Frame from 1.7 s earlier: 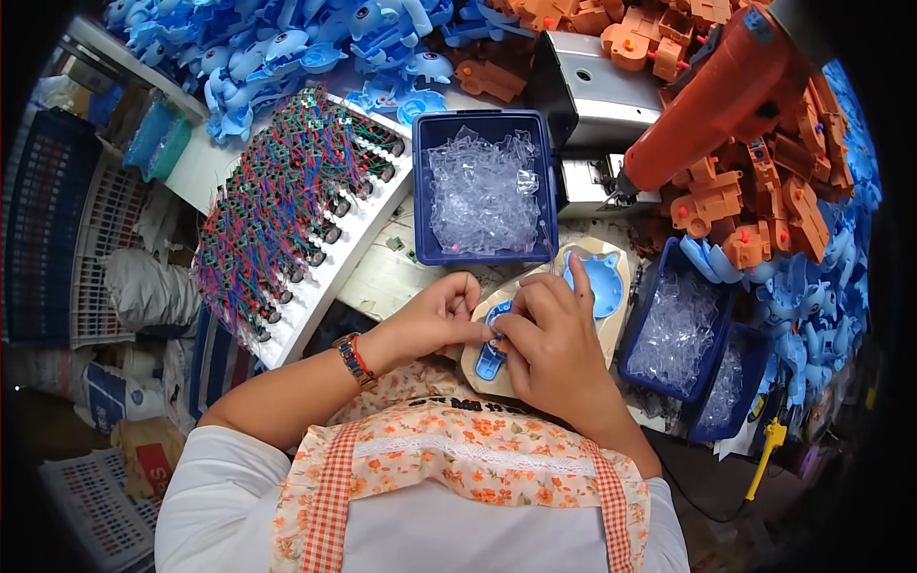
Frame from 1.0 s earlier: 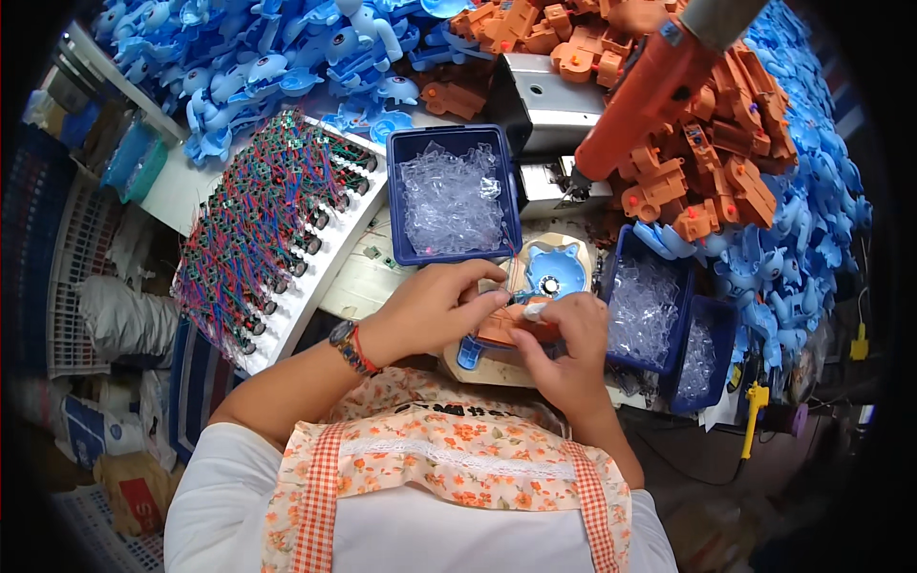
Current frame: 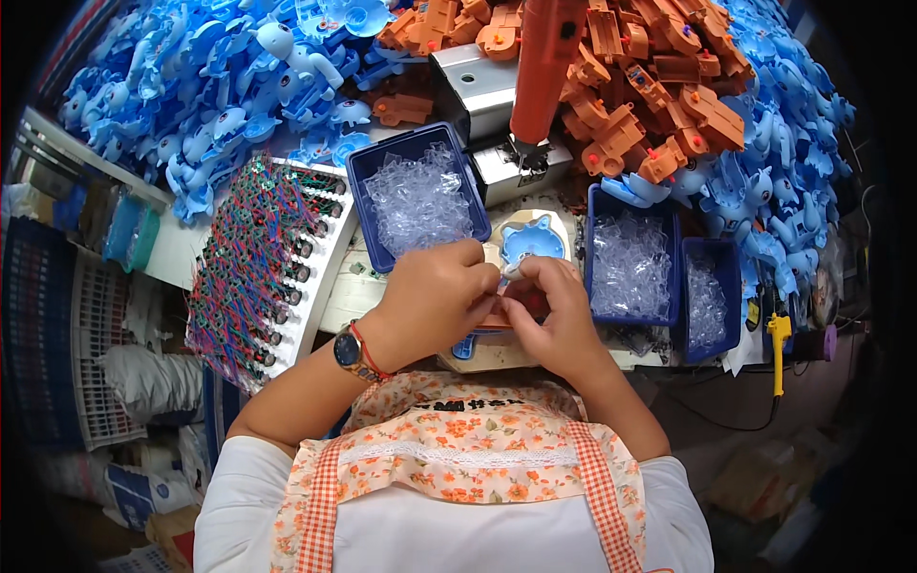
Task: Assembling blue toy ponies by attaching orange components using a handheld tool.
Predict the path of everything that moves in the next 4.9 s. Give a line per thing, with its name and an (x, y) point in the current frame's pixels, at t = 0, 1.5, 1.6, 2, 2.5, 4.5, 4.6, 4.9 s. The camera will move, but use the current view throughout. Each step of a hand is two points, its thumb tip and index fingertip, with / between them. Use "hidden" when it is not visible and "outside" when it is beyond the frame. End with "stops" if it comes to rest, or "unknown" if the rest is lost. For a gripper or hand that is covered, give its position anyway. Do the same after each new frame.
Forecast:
orange gearbox with wires: (507, 309) (522, 299) stops
left hand: (485, 300)/(485, 290) (503, 333)/(510, 310) (500, 331)/(508, 309) (494, 331)/(512, 312) (507, 334)/(518, 319) (513, 343)/(525, 329) stops
right hand: (511, 303)/(520, 280) (557, 334)/(558, 330) (558, 336)/(559, 331) (580, 323)/(575, 315) (568, 344)/(565, 336) (570, 326)/(579, 309) (569, 328)/(578, 310) (567, 335)/(573, 316)

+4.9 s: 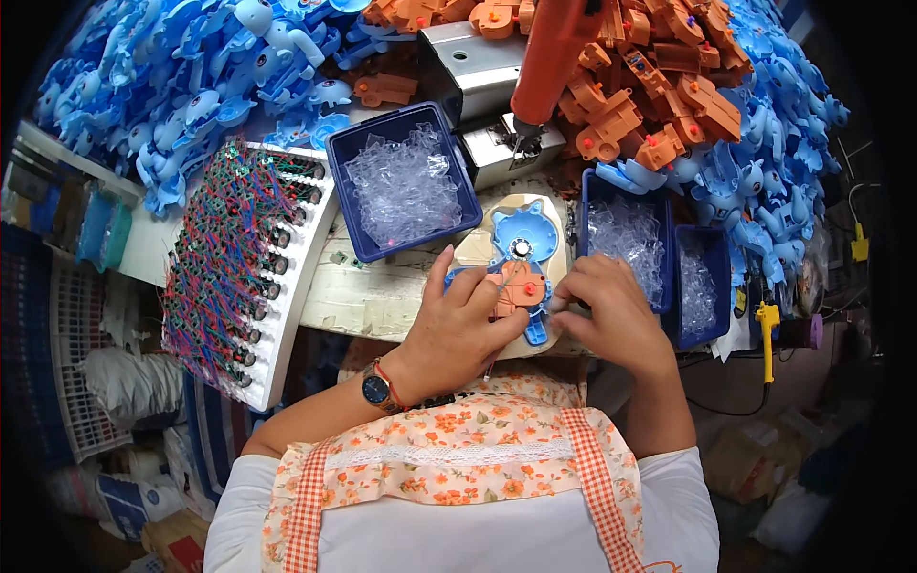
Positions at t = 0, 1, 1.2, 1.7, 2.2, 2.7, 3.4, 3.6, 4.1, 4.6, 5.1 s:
small clear plastic piece: hidden hidden hidden hidden hidden (683, 281) (625, 272) (579, 289) (565, 299) (550, 308) hidden
left hand: (508, 333)/(519, 320) (507, 332)/(519, 319) (507, 332)/(517, 318) (492, 339)/(523, 314) (475, 336)/(497, 298) (469, 334)/(490, 294) (474, 335)/(497, 297) (474, 337)/(497, 302) (482, 336)/(506, 301) (482, 336)/(507, 302) (462, 344)/(490, 296)
right hand: (560, 323)/(566, 304) (558, 301)/(564, 294) (555, 303)/(562, 297) (528, 345)/(544, 311) (697, 270)/(700, 262) (685, 291)/(691, 273) (630, 286)/(627, 261) (578, 304)/(576, 275) (562, 315)/(555, 260) (568, 317)/(570, 301) (679, 218)/(687, 203)

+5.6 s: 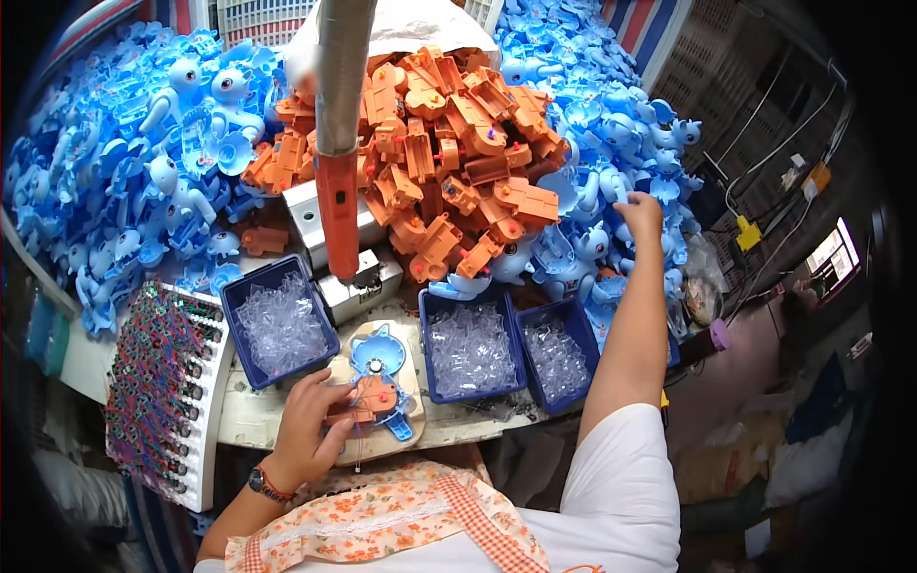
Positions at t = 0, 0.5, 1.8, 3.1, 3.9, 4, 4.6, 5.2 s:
blue pony shell half with eye and side opening: (613, 193) (625, 166) (240, 378) (323, 385) (314, 378) (311, 383) (361, 385) (361, 388)
left hand: (347, 424)/(347, 392) (341, 418)/(345, 392) (250, 397)/(250, 382) (331, 423)/(320, 398) (333, 420)/(337, 405) (358, 435)/(362, 419) (338, 446)/(333, 430) (328, 435)/(324, 389)
right hand: (611, 206)/(625, 195) (642, 175)/(658, 167) (402, 415)/(395, 411) (337, 413)/(333, 406) (349, 381)/(334, 356) (349, 384)/(332, 359) (400, 407)/(395, 402) (404, 452)/(392, 398)

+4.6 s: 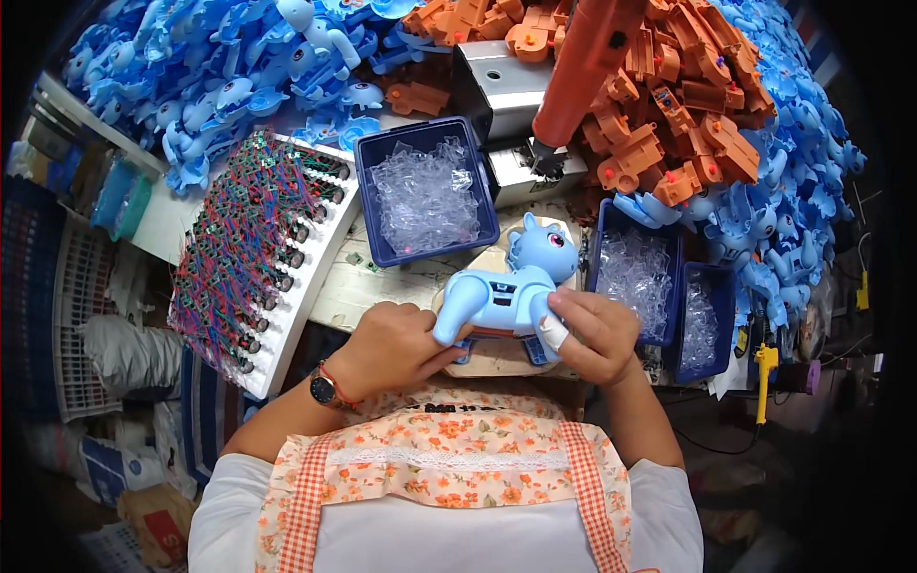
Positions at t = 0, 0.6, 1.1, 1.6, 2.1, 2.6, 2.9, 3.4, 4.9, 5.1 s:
orange electric screwdriver: (586, 69) (586, 69) (586, 69) (586, 69) (586, 69) (586, 69) (586, 69) (586, 69) (634, 134) (620, 137)
left hand: (453, 352)/(454, 332) (448, 338)/(463, 285) (445, 339)/(459, 285) (441, 336)/(454, 284) (434, 329)/(446, 278) (433, 331)/(447, 279) (438, 335)/(456, 282) (536, 267)/(543, 229) (539, 278)/(541, 237) (539, 279)/(542, 238)
right hand: (549, 330)/(548, 324) (531, 382)/(545, 318) (506, 371)/(535, 310) (509, 360)/(536, 305) (514, 337)/(523, 308) (505, 368)/(527, 309) (515, 361)/(535, 310) (520, 360)/(540, 312) (580, 107)/(593, 104) (564, 117)/(582, 112)

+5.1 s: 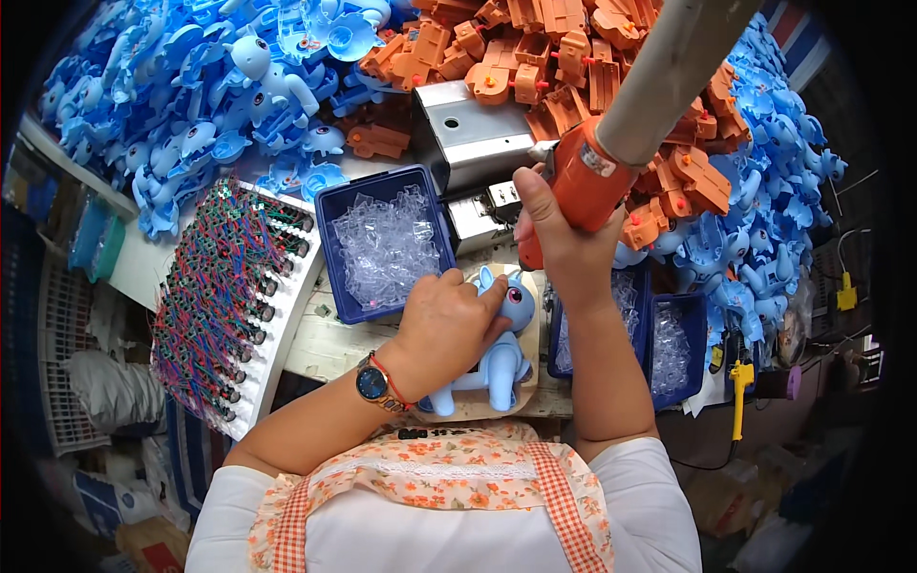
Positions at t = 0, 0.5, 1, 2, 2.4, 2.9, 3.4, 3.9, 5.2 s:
orange electric screwdriver: (579, 188) (611, 166) (646, 231) (607, 182) (636, 215) (615, 247) (568, 273) (636, 196) (613, 360)
left hand: (502, 324)/(503, 284) (504, 322)/(504, 282) (500, 323)/(502, 283) (455, 326)/(458, 287) (373, 324)/(363, 273) (296, 286)/(299, 232) (423, 397)/(436, 354) (397, 338)/(397, 306) (426, 381)/(432, 342)
right hand: (519, 174)/(539, 163) (546, 133)/(559, 123) (588, 217)/(597, 178) (551, 164)/(564, 140) (629, 230)/(601, 162) (578, 276)/(558, 190) (493, 302)/(511, 237) (594, 185)/(584, 152) (540, 394)/(570, 308)

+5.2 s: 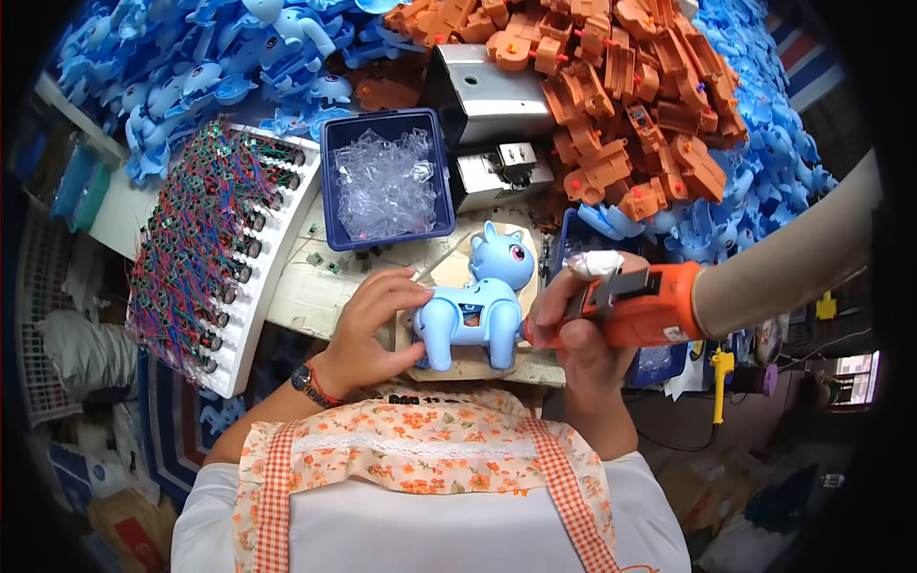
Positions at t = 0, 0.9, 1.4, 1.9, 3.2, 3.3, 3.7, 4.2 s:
orange electric screwdriver: (625, 308) (602, 174) (505, 220) (624, 135) (485, 256) (476, 260) (472, 274) (618, 131)
left hand: (418, 340)/(429, 298) (429, 340)/(431, 285) (430, 348)/(433, 287) (429, 344)/(439, 290) (457, 369)/(440, 285) (456, 368)/(439, 287) (453, 366)/(437, 288) (362, 191)/(371, 176)
right hand: (557, 336)/(583, 258) (599, 170)/(553, 107) (409, 272)/(423, 190) (581, 103)/(585, 96) (398, 321)/(411, 204) (392, 331)/(410, 223) (405, 337)/(406, 262) (580, 132)/(589, 110)

